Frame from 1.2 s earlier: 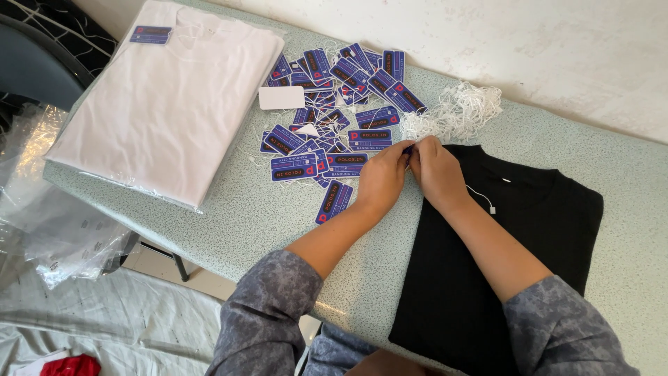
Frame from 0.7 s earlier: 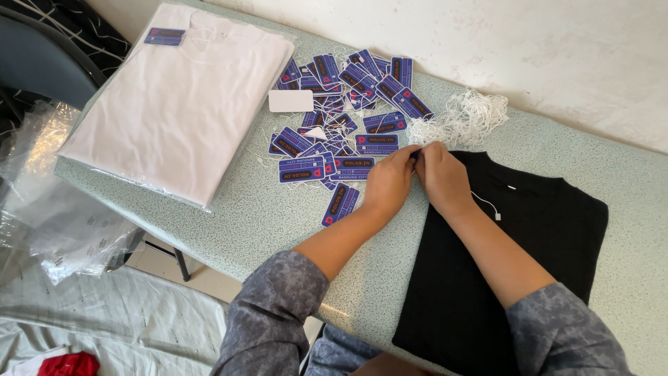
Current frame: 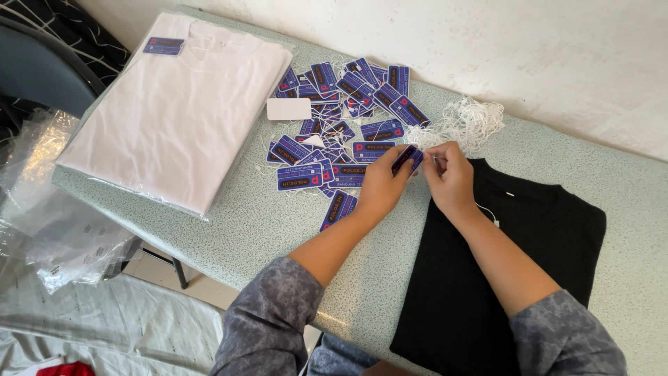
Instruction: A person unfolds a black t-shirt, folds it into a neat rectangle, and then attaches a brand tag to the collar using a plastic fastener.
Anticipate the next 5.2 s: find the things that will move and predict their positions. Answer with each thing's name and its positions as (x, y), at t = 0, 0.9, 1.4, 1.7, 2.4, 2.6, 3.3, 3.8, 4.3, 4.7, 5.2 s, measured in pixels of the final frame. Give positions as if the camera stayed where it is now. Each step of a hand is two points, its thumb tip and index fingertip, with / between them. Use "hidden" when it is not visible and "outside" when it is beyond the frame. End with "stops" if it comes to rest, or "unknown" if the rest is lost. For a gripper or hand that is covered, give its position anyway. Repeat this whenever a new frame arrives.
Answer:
left hand: (414, 161)/(416, 148) (416, 161)/(415, 150) (420, 163)/(421, 152) (415, 158)/(421, 150) (414, 158)/(421, 156) (415, 158)/(422, 159) stops
right hand: (426, 156)/(429, 154) (426, 153)/(428, 153) (425, 155)/(427, 155) (431, 151)/(431, 150) (428, 153)/(429, 151) (426, 155)/(428, 154) (427, 154)/(429, 154) (427, 157)/(429, 158) (454, 146)/(437, 146) (446, 156)/(436, 156) (439, 158)/(438, 164)

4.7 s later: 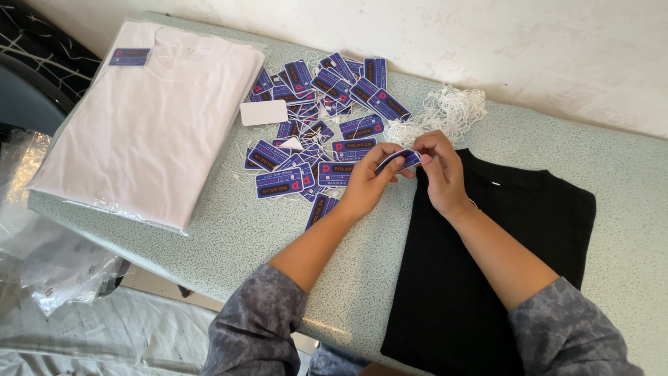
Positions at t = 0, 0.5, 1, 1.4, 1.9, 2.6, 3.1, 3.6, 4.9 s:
white string fastener: (473, 204) (474, 203) (474, 203) hidden hidden hidden hidden hidden (436, 147)
right hand: (424, 149)/(415, 149) (417, 151)/(418, 157) (417, 151)/(418, 159) (416, 151)/(419, 159) (415, 152)/(418, 159) (426, 146)/(415, 147) (410, 150)/(400, 151) (416, 140)/(407, 152) (466, 119)/(458, 121)

